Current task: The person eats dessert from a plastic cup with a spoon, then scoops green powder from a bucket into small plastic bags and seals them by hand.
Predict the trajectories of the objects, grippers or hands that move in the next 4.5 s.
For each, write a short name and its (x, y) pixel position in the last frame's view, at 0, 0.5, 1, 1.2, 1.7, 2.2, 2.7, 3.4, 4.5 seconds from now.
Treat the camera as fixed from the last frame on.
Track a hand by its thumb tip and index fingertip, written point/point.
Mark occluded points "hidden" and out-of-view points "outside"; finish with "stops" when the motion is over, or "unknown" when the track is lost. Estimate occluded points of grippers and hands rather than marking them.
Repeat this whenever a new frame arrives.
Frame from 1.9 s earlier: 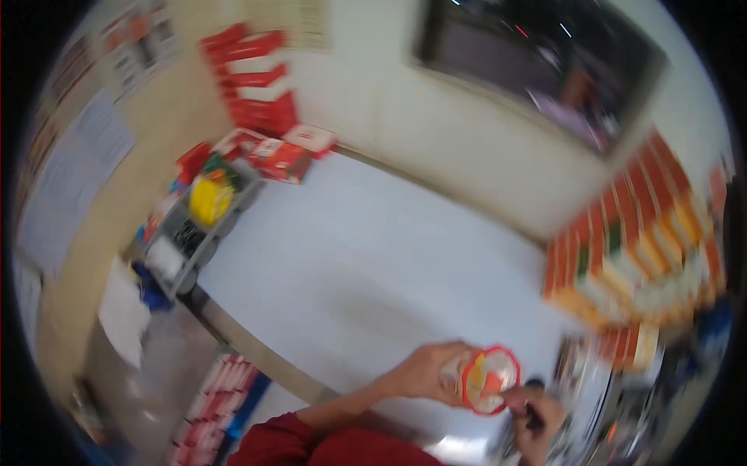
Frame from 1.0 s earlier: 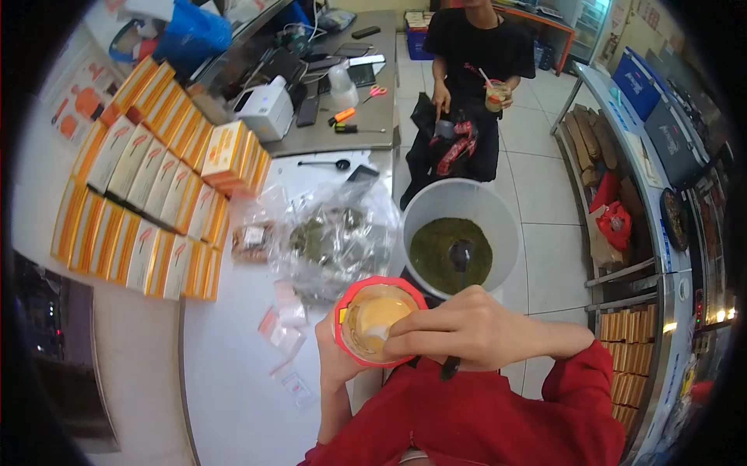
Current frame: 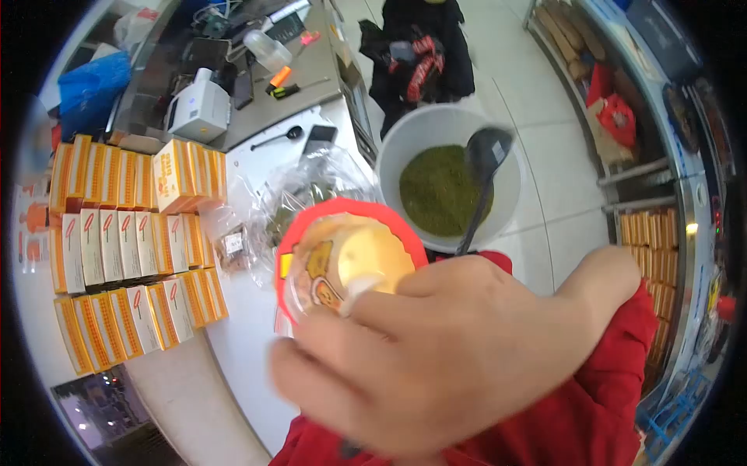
clear dessert cup with red rim: (348, 266) (358, 248) (383, 232) (395, 221) (367, 173) (337, 154) (335, 157) (406, 190) (399, 198)
white plastic spoon: (356, 291) (346, 257) (372, 250) (406, 223) (339, 142) (312, 136) (299, 145) (421, 195) (441, 178)
black long-handled scoop: (473, 227) (436, 223) (475, 209) (512, 187) (405, 97) (349, 93) (354, 86) (512, 153) (516, 183)
left hand: (370, 289)/(338, 236) (373, 273)/(335, 225) (405, 260)/(355, 204) (418, 249)/(373, 194) (375, 190)/(349, 152) (342, 168)/(327, 140) (349, 179)/(324, 145) (406, 208)/(370, 163) (400, 215)/(361, 170)
right hand: (341, 374)/(327, 356) (396, 291)/(347, 269) (419, 290)/(383, 286) (452, 263)/(422, 251) (381, 160)/(348, 147) (343, 136)/(317, 126) (352, 141)/(312, 134) (481, 221)/(463, 196) (511, 133)/(499, 122)

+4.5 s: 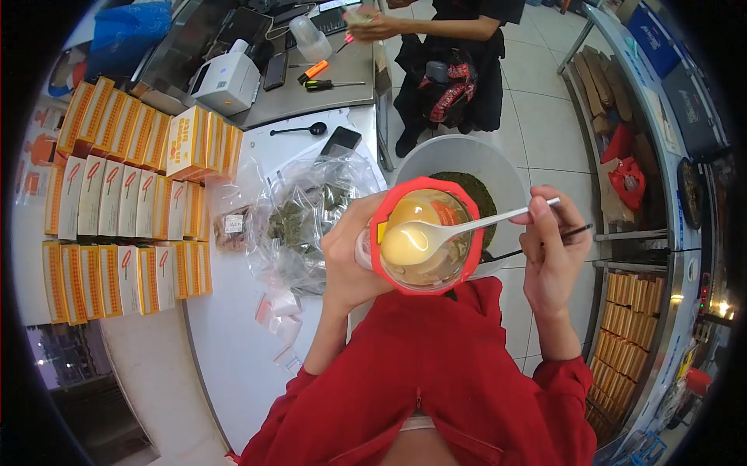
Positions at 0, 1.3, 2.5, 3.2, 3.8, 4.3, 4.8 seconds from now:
clear dessert cup with red rim: (424, 235) (418, 401) (434, 392) (427, 399) (430, 405) (437, 350) (430, 289)
white plastic spoon: (467, 227) (523, 365) (537, 348) (557, 378) (592, 426) (523, 351) (476, 305)
black long-handled scoop: (531, 248) (566, 275) (582, 283) (584, 275) (598, 288) (602, 292) (599, 295)
left hand: (420, 250)/(395, 201) (419, 385)/(440, 331) (457, 374)/(460, 335) (433, 391)/(459, 331) (428, 392)/(450, 337) (431, 356)/(443, 287) (428, 296)/(407, 230)
right hand: (540, 204)/(531, 189) (639, 170)/(599, 130) (654, 188)/(608, 142) (678, 161)/(638, 117) unknown

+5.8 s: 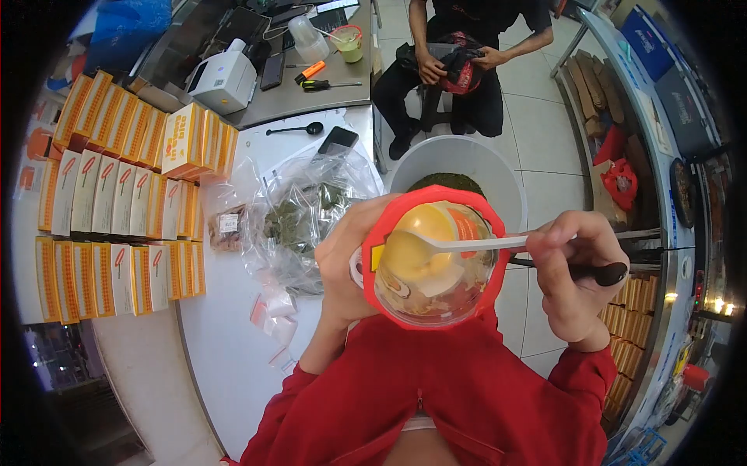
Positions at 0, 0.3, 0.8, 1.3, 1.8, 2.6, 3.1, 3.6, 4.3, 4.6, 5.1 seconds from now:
clear dessert cup with red rim: (432, 257) (429, 253) (435, 253) (439, 308) (429, 389) (439, 382) (449, 294) (445, 284) (445, 282) (451, 285) (445, 277)
white plastic spoon: (461, 246) (467, 246) (480, 230) (513, 261) (560, 358) (592, 379) (458, 299) (476, 285) (475, 292) (460, 294) (482, 310)
black long-handled scoop: (560, 268) (557, 261) (554, 249) (569, 253) (585, 272) (600, 267) (568, 285) (575, 279) (578, 281) (567, 276) (592, 287)
left hand: (424, 259)/(402, 209) (418, 261)/(394, 209) (425, 271)/(401, 211) (440, 323)/(440, 260) (442, 377)/(453, 321) (431, 370)/(451, 316) (443, 301)/(437, 240) (443, 294)/(430, 228) (441, 288)/(429, 226) (444, 294)/(435, 232) (436, 288)/(421, 225)
right hand: (537, 254)/(545, 226) (551, 234)/(558, 209) (568, 188)/(560, 170) (607, 179)/(592, 152) (683, 172)/(663, 137) (701, 178)/(683, 148) (510, 329)/(506, 321) (517, 338)/(502, 325) (517, 345)/(501, 330) (506, 353)/(493, 341) (529, 356)/(518, 357)

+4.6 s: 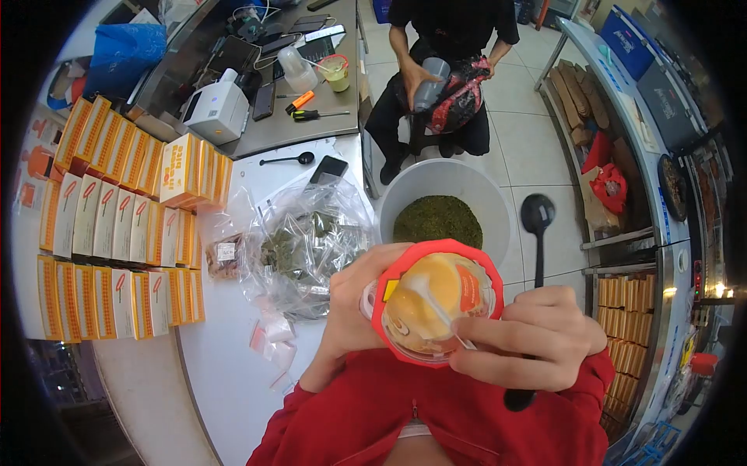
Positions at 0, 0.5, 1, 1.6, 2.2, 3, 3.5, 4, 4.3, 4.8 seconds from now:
clear dessert cup with red rim: (434, 302) (429, 295) (423, 286) (420, 269) (417, 298) (432, 406) (429, 359) (444, 306) (442, 296) (431, 290)
white plastic spoon: (438, 309) (458, 321) (435, 313) (453, 254) (475, 268) (598, 377) (544, 323) (459, 306) (460, 295) (443, 307)
black long-handled scoop: (537, 285) (560, 294) (540, 287) (526, 266) (543, 259) (557, 304) (582, 270) (546, 294) (544, 310) (530, 295)
left hand: (429, 311)/(416, 254) (421, 305)/(403, 249) (420, 300)/(398, 245) (419, 286)/(391, 234) (417, 321)/(400, 260) (406, 423)/(453, 346) (424, 344)/(445, 302) (441, 320)/(427, 262) (440, 312)/(424, 254) (428, 300)/(405, 246)
right hand: (486, 360)/(470, 348) (506, 360)/(492, 361) (495, 328)/(492, 334) (516, 238)/(512, 225) (567, 208)/(556, 191) (658, 275)/(649, 243) (671, 237)/(650, 193) (496, 342)/(483, 331) (498, 298)/(492, 286) (492, 326)/(480, 328)

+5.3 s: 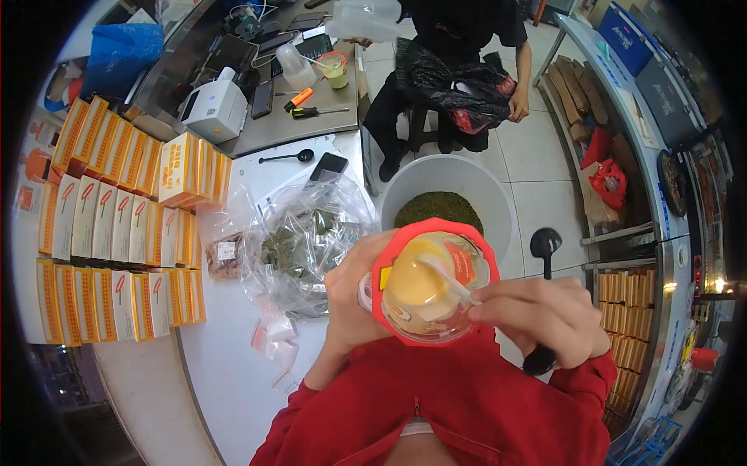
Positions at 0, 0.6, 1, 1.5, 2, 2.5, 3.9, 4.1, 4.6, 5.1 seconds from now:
clear dessert cup with red rim: (432, 282) (429, 288) (424, 288) (420, 281) (429, 281) (427, 277) (416, 300) (427, 358) (439, 405) (445, 400)
white plastic spoon: (451, 281) (432, 310) (455, 316) (469, 317) (455, 291) (444, 284) (476, 262) (519, 325) (602, 373) (592, 357)
black long-handled scoop: (546, 291) (526, 292) (553, 296) (580, 291) (559, 282) (540, 280) (546, 250) (556, 268) (563, 297) (570, 258)
left hand: (432, 297)/(404, 240) (423, 301)/(397, 246) (419, 296)/(396, 243) (417, 292)/(391, 238) (424, 286)/(400, 237) (424, 284)/(400, 233) (422, 319)/(408, 258) (439, 359)/(442, 300) (425, 403)/(452, 340) (439, 393)/(459, 332)
right hand: (491, 326)/(480, 303) (478, 354)/(466, 344) (503, 353)/(489, 346) (520, 358)/(507, 377) (500, 340)/(484, 332) (504, 282)/(498, 275) (573, 190)/(551, 175) (617, 200)/(592, 173) (665, 261)/(652, 225) (664, 177)/(642, 157)

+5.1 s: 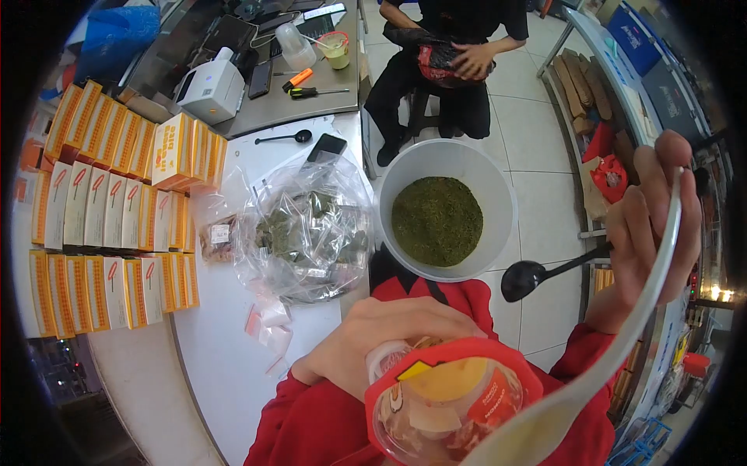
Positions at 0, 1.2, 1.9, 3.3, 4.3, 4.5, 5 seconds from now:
clear dessert cup with red rim: (449, 402) (249, 140) stops
white plastic spoon: (607, 363) (248, 131) (243, 123) stops
black long-handled scoop: (589, 256) (504, 184) (494, 192) (464, 238) (466, 222) (480, 240) (477, 246)
bunch of small clear plastic bags: (221, 198) (221, 198) (229, 179) (391, 252) (407, 241) (380, 226) (376, 238)
small clear zip bag: hidden hidden hidden (410, 206) (414, 199) (434, 201) (417, 258)
left hand: (441, 391)/(463, 327) (267, 147)/(246, 141) (226, 160)/(222, 165) (421, 236)/(419, 227) (419, 219)/(413, 223) (400, 203)/(412, 213) (412, 254)/(416, 223)
right hand: (688, 180)/(669, 156) (477, 177)/(477, 159) (457, 187)/(461, 188) (429, 231)/(434, 218) (437, 206)/(440, 192) (456, 217)/(456, 204) (452, 272)/(432, 258)

